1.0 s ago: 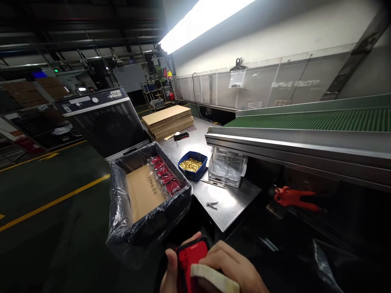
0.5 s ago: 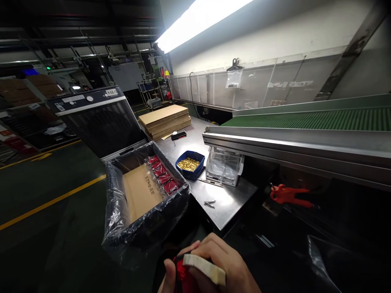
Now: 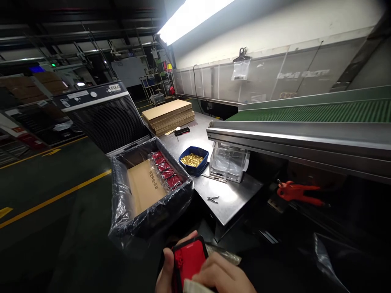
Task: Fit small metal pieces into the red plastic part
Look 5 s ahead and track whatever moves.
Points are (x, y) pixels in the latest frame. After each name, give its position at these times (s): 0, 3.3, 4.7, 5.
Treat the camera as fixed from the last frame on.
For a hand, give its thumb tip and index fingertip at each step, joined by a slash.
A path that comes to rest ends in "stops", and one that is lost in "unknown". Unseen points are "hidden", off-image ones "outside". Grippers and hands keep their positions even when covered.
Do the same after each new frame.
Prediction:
red and black plastic part: (189, 260) (180, 254) (175, 277) (176, 280)
beige half-round pad: (197, 287) (231, 192) stops
small metal clipper tool: (213, 199) (213, 199) (168, 252) (167, 256)
left hand: (170, 245)/(192, 234) (162, 232)/(180, 225) (154, 237)/(181, 232) (157, 238)/(184, 235)
right hand: (194, 284)/(192, 279) (208, 212)/(207, 217) (175, 263)/(173, 252) (176, 264)/(173, 260)

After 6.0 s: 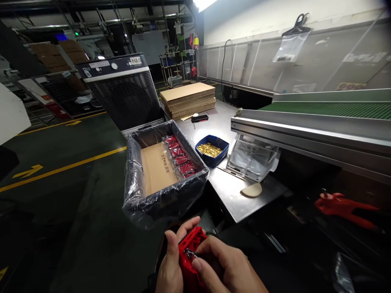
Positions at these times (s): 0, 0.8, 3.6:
red and black plastic part: (191, 256) (192, 260) (227, 256)
small metal clipper tool: (191, 255) (197, 254) (258, 228)
right hand: (194, 265)/(192, 264) (199, 257)/(200, 266) (264, 227)/(241, 245)

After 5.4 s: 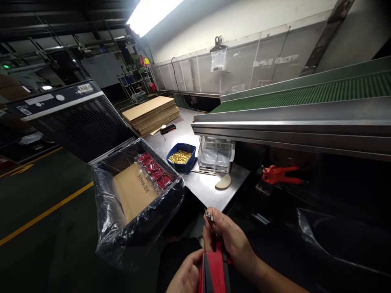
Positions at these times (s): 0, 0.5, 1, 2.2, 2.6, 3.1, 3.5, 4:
red and black plastic part: (214, 273) (215, 278) (213, 278) (195, 262) stops
small metal clipper tool: (210, 221) (206, 225) (207, 212) (211, 241) (211, 241) (212, 242) stops
right hand: (213, 210)/(209, 231) (211, 215)/(205, 234) (210, 208)/(204, 225) (204, 269)/(197, 251) (206, 267)/(204, 256) (210, 267)/(209, 257) (210, 268)/(208, 258) (211, 262)/(207, 257)

